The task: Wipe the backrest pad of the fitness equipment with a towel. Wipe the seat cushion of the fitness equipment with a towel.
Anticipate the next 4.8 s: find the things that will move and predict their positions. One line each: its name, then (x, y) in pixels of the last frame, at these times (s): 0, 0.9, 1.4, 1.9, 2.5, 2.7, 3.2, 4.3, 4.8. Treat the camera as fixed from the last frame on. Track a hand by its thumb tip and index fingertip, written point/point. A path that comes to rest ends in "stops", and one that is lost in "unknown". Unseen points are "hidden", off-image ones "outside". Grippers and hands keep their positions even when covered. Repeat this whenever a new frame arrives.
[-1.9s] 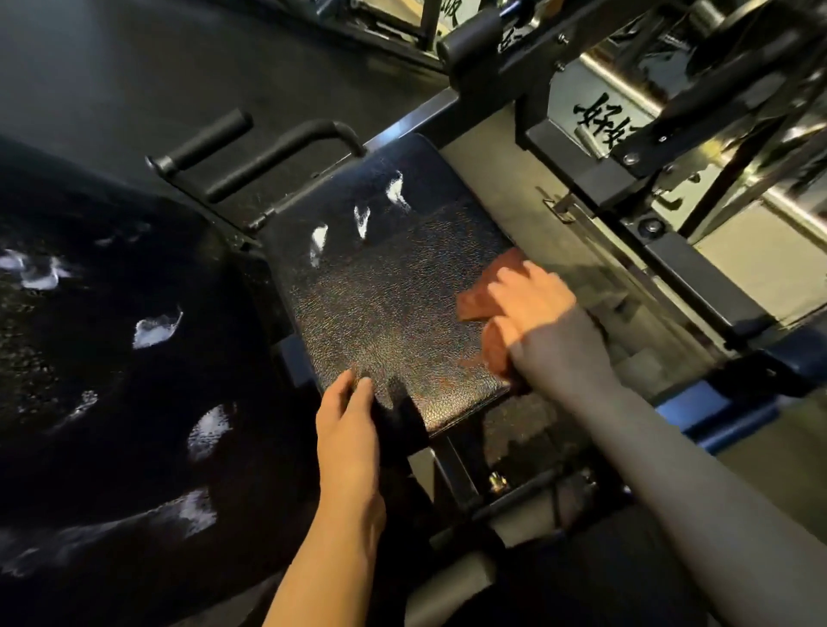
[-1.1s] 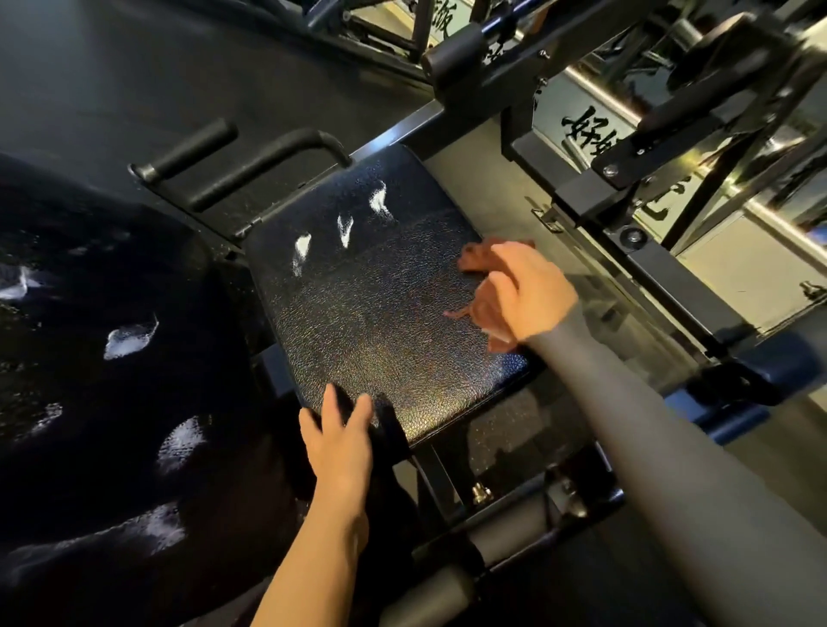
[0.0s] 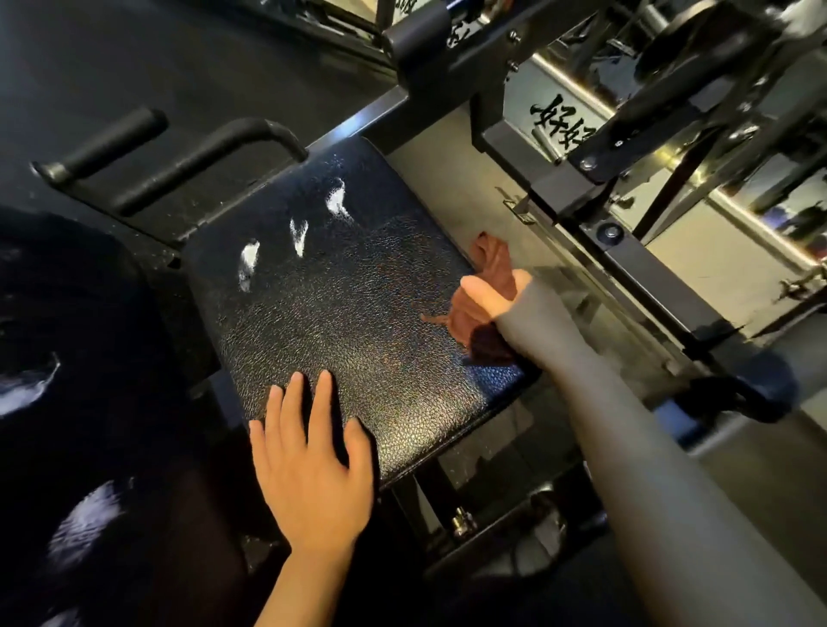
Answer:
reddish-brown towel: (481, 308) (459, 272) (427, 234) (506, 366) (371, 379) (341, 394) (131, 461) (176, 444) (190, 443)
left hand: (345, 417)/(318, 376) (346, 415)/(320, 377) (346, 415)/(321, 376) (337, 418)/(320, 377) (303, 494)/(314, 460) (210, 607)/(229, 569) outside outside outside
right hand: (455, 276)/(481, 304) (448, 241)/(453, 258) (422, 195)/(435, 211) (505, 331)/(520, 334) (313, 449)/(287, 425) (258, 460)/(263, 439) (133, 444)/(178, 403) (176, 370)/(211, 395) (163, 398)/(180, 408)

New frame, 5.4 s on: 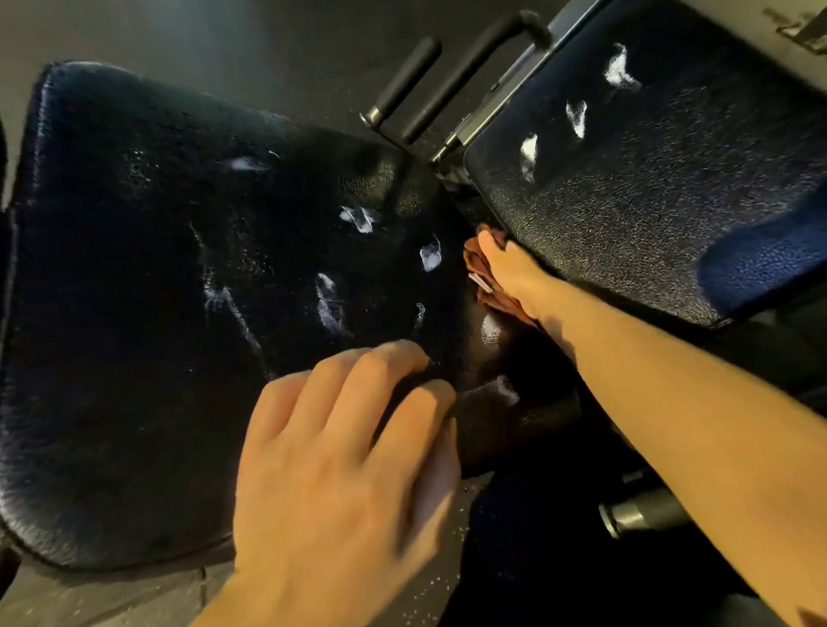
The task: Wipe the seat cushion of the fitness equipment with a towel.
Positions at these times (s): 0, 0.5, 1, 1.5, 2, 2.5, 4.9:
reddish-brown towel: (488, 277) (552, 376) (506, 437) (530, 424) (543, 424) (334, 511) hidden
left hand: (443, 416)/(438, 393) (442, 409)/(433, 396) (357, 461)/(356, 405) (185, 448)/(160, 378) (229, 445)/(212, 376) (163, 485)/(205, 380) unknown
right hand: (478, 233)/(459, 255) (549, 321)/(523, 335) (546, 397)/(515, 394) (570, 408)/(567, 411) (583, 401)/(594, 405) (233, 553)/(254, 465) unknown

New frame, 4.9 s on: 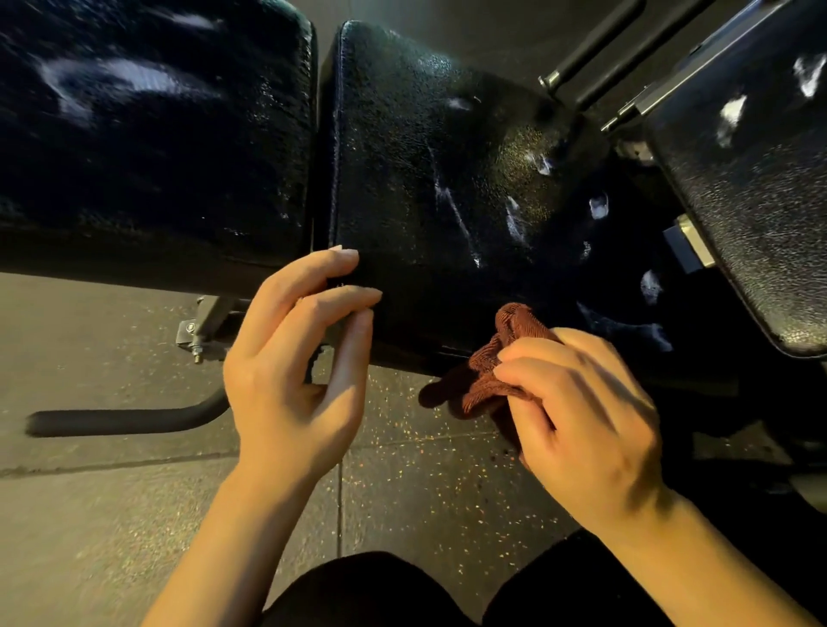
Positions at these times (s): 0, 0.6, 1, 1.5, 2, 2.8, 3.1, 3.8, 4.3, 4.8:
reddish-brown towel: hidden (434, 367) (506, 381) (430, 365) (568, 396) (515, 470) (491, 416) (625, 445) (387, 399) (373, 301)

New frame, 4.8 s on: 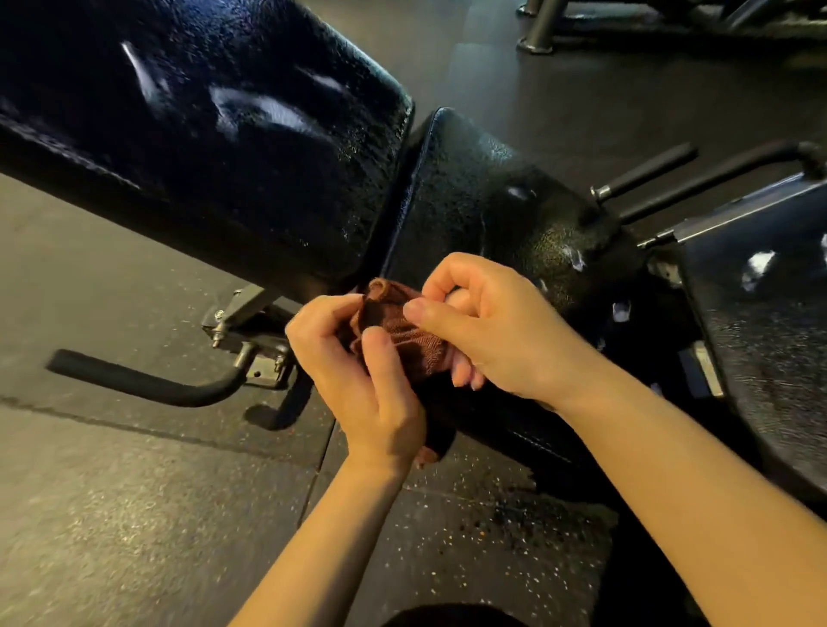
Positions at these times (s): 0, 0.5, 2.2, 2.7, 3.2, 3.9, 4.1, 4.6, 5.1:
reddish-brown towel: (403, 334) (402, 361) (319, 319) (474, 422) (605, 509) (620, 511) (563, 500) (300, 362) (304, 313)
left hand: (369, 324)/(362, 302) (316, 350)/(389, 332) (257, 299)/(326, 266) unknown
right hand: (400, 300)/(420, 313) (438, 304)/(444, 302) (345, 302)/(375, 231) unknown

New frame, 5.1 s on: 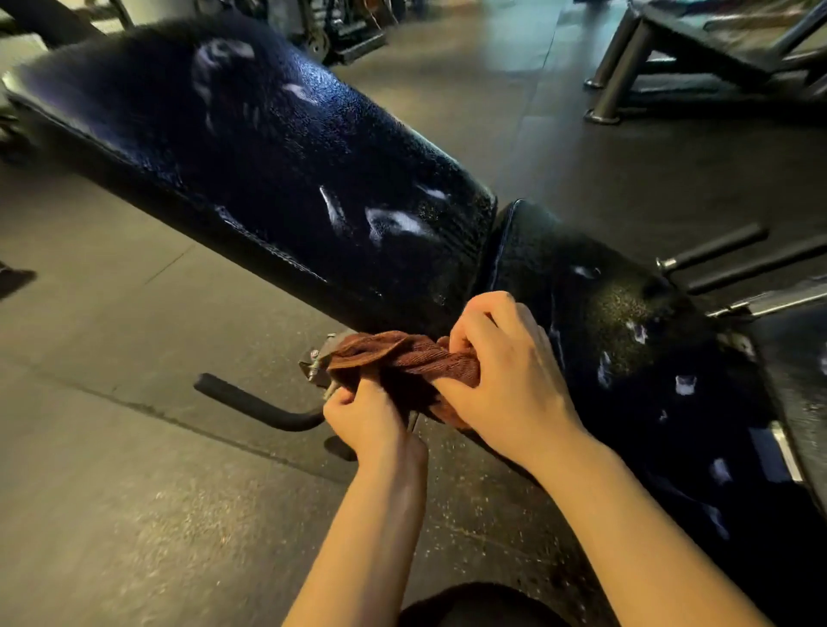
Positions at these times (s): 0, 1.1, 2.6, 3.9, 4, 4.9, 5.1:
reddish-brown towel: (411, 367) (430, 331) (368, 295) (283, 292) (301, 293) (291, 267) (293, 283)
left hand: (374, 368)/(369, 373) (441, 289)/(322, 310) (323, 258)/(245, 255) (267, 260)/(219, 232) (298, 277)/(238, 246) (295, 265)/(220, 231) (307, 277)/(284, 263)
right hand: (428, 370)/(457, 353) (494, 313)/(493, 300) (452, 327)/(445, 272) (433, 329)/(436, 276) (431, 332)/(435, 280) stops

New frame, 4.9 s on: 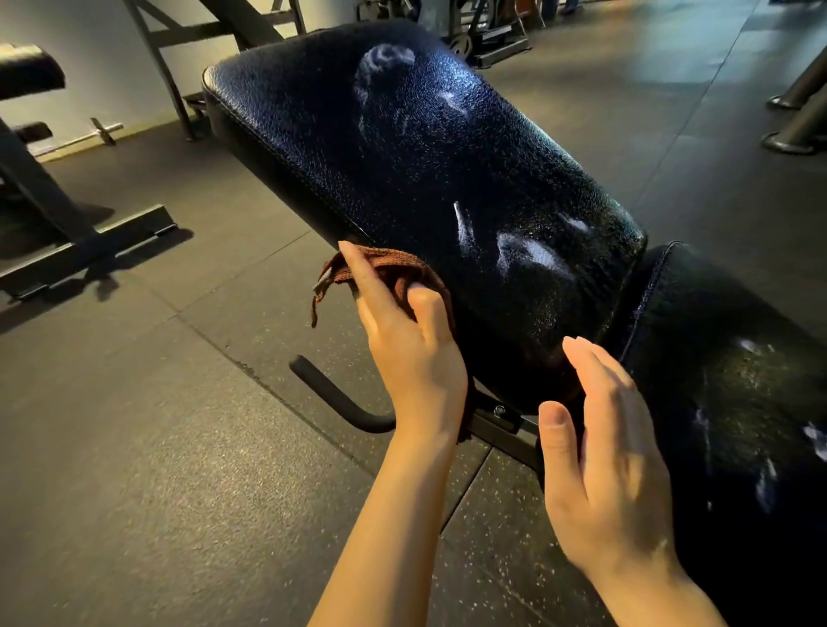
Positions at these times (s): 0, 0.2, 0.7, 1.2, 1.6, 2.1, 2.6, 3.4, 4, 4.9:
reddish-brown towel: (407, 287) (406, 305) (388, 279) (424, 333) (409, 321) (409, 323) (391, 296) (292, 217) (278, 166) (444, 334)
left hand: (412, 287)/(347, 239) (422, 302)/(403, 284) (383, 256)/(374, 257) (437, 318)/(439, 330) (448, 317)/(447, 320) (439, 310)/(438, 314) (400, 257)/(391, 265) (272, 156)/(266, 158) (263, 74)/(218, 40) (537, 345)/(465, 283)
right hand: (555, 396)/(569, 339) (550, 397)/(564, 340) (553, 394)/(567, 340) (549, 393)/(563, 341) (545, 391)/(559, 340) (540, 392)/(561, 340) (545, 391)/(563, 338) (536, 395)/(554, 336) (438, 343)/(434, 276) (606, 356)/(586, 268)

